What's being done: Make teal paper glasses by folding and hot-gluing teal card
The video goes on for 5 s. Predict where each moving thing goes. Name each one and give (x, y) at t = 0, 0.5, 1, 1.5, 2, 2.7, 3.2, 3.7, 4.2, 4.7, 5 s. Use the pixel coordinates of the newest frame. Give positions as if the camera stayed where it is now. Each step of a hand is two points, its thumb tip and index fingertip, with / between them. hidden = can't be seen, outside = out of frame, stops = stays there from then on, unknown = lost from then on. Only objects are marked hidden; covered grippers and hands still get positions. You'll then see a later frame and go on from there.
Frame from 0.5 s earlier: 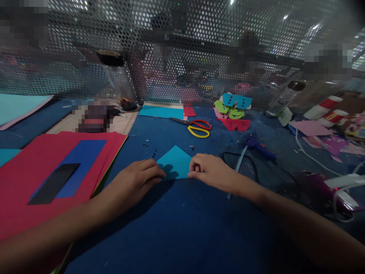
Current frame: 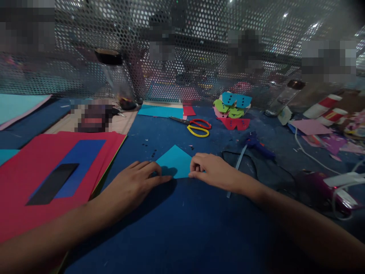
left hand: (155, 178)/(171, 179) (155, 182)/(172, 179) (172, 194)/(178, 178) (176, 198)/(183, 178) (178, 200)/(187, 179) (178, 198)/(185, 179) (176, 197)/(183, 181) (164, 197)/(169, 183) (152, 202)/(157, 185) (139, 201)/(143, 188) (139, 199)/(143, 187)
right hand: (189, 175)/(194, 174) (195, 174)/(200, 174) (196, 174)/(200, 173) (199, 174)/(202, 172) (205, 173)/(210, 171) (216, 173)/(219, 167) (191, 176)/(195, 175) stops

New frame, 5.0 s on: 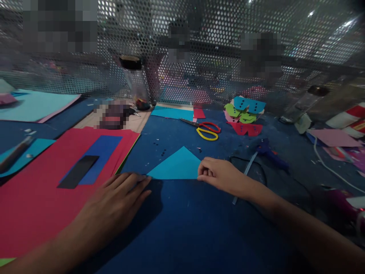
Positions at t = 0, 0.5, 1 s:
left hand: (147, 194)/(151, 183) (144, 187)/(150, 183) (160, 183)/(168, 182)

